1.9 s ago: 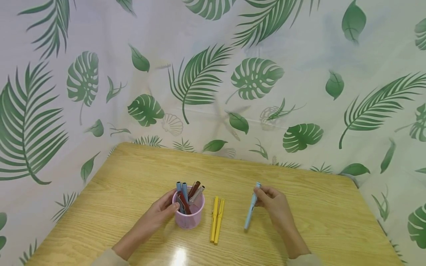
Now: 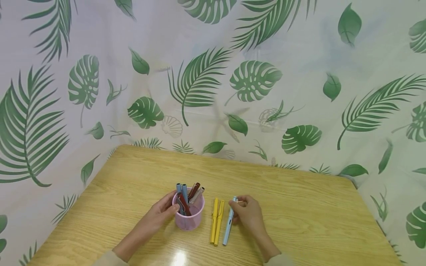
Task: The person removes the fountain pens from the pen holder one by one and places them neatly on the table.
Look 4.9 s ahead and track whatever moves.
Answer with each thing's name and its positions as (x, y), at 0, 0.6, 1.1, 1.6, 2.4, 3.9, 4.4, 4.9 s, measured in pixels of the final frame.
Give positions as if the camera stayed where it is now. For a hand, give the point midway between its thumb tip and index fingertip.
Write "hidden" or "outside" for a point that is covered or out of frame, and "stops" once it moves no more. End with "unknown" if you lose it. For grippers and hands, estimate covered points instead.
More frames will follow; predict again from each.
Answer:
gray fountain pen: (195, 198) (195, 198) (195, 198) (195, 198) (194, 198) (212, 193) (231, 189) (253, 189)
right hand: (237, 195) (235, 197) (235, 196) (226, 191) (207, 188) (228, 180) (248, 176) (267, 173)

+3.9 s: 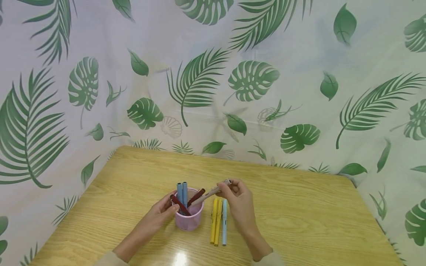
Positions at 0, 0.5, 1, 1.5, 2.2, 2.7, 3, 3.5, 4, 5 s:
gray fountain pen: (211, 193) (231, 189) (252, 188) (259, 189) (259, 196) (256, 200) (252, 203) (248, 208) (244, 212) (238, 219)
right hand: (227, 179) (247, 175) (265, 172) (273, 172) (270, 177) (265, 181) (262, 183) (258, 187) (254, 190) (246, 192)

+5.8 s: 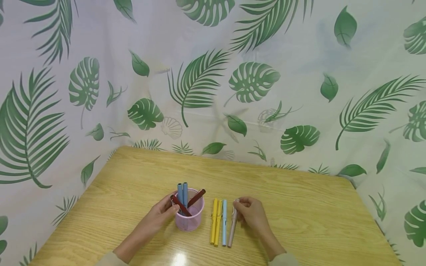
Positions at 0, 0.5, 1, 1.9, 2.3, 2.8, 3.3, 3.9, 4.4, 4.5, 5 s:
dark red fountain pen: (194, 199) (194, 199) (194, 199) (194, 199) (194, 200) (193, 200) (195, 200) (211, 191) (232, 188) (236, 189) (261, 190)
right hand: (239, 196) (238, 197) (240, 198) (218, 189) (208, 189) (205, 187) (208, 185) (228, 177) (248, 175) (253, 175) (275, 174)

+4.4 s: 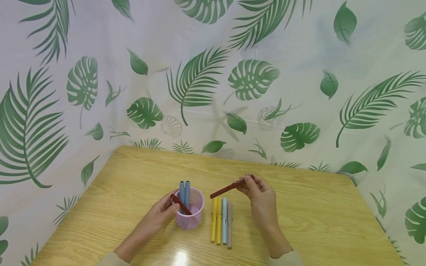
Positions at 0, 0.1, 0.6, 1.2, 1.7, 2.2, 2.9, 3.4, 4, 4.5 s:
dark red fountain pen: (232, 186) (236, 187) (261, 188) (271, 195) (269, 200) (266, 204) (262, 209) (260, 212) (258, 216) (253, 218)
right hand: (248, 173) (253, 173) (275, 172) (282, 175) (279, 179) (275, 182) (269, 186) (266, 188) (265, 191) (260, 192)

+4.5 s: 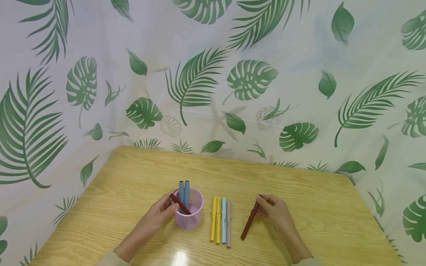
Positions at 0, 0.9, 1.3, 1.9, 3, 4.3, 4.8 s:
dark red fountain pen: (252, 217) (242, 224) (240, 224) (236, 227) stops
right hand: (259, 192) (247, 195) (245, 196) (246, 197) (226, 185) (196, 179) (193, 182)

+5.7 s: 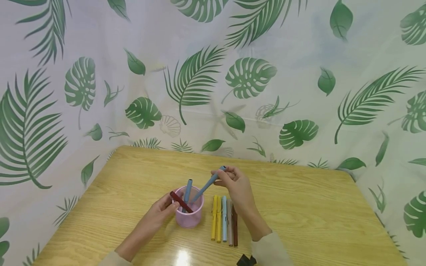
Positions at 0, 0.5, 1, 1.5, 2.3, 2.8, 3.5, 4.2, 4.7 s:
steel blue fountain pen: (208, 185) (237, 178) (259, 181) (267, 184) (266, 188) (262, 192) (257, 201) (252, 207) (248, 213)
right hand: (224, 168) (252, 163) (271, 165) (278, 166) (276, 169) (270, 173) (263, 179) (258, 183) (254, 188)

